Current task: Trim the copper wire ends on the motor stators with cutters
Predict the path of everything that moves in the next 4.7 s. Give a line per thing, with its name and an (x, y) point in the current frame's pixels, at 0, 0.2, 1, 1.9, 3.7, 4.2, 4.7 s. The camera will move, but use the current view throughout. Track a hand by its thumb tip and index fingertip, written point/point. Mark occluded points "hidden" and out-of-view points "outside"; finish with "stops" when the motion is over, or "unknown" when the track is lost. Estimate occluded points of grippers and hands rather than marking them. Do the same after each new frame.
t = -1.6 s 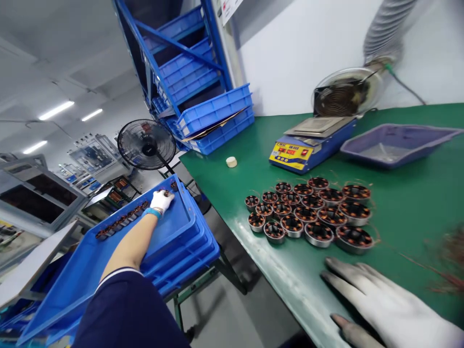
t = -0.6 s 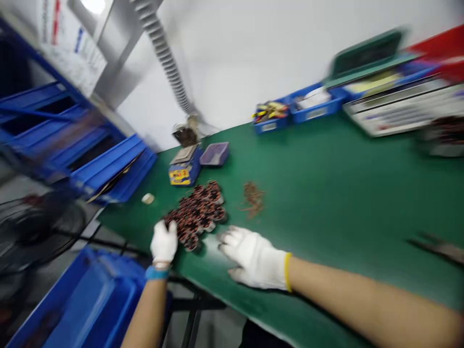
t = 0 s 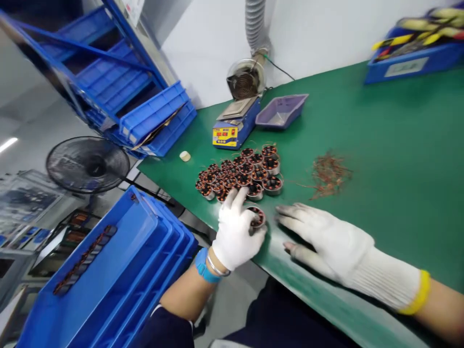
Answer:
copper-wound motor stator: (255, 219) (328, 229) (416, 248) (418, 255) (420, 262) (422, 269) (406, 255)
left hand: (259, 224)/(258, 220) (338, 242)/(328, 230) (451, 277)/(404, 189) (447, 278)/(421, 199) (431, 268)/(436, 262) (425, 264)/(428, 265) (428, 282)/(445, 237)
right hand: (288, 238)/(277, 218) (370, 219)/(338, 211) (456, 237)/(453, 242) outside (458, 259)/outside unknown

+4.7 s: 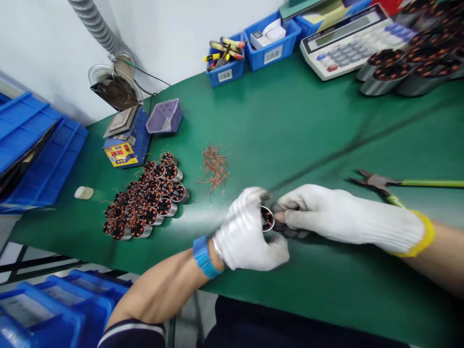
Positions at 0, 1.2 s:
left hand: (279, 235)/(272, 199) (250, 210)/(243, 220)
right hand: (273, 221)/(291, 231) (284, 210)/(289, 228)

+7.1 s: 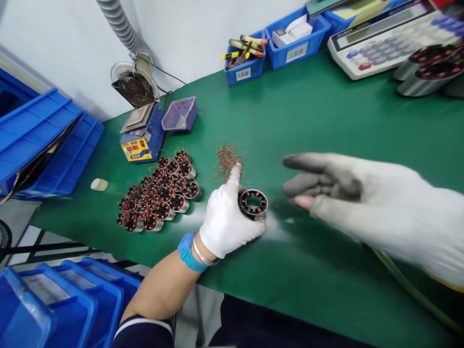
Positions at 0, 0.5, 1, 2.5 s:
copper-wound motor stator: (253, 205) (267, 221) (283, 238) (281, 240)
left hand: (260, 213)/(236, 164) (271, 230)/(256, 174) (281, 247)/(275, 184) (276, 217)/(264, 194)

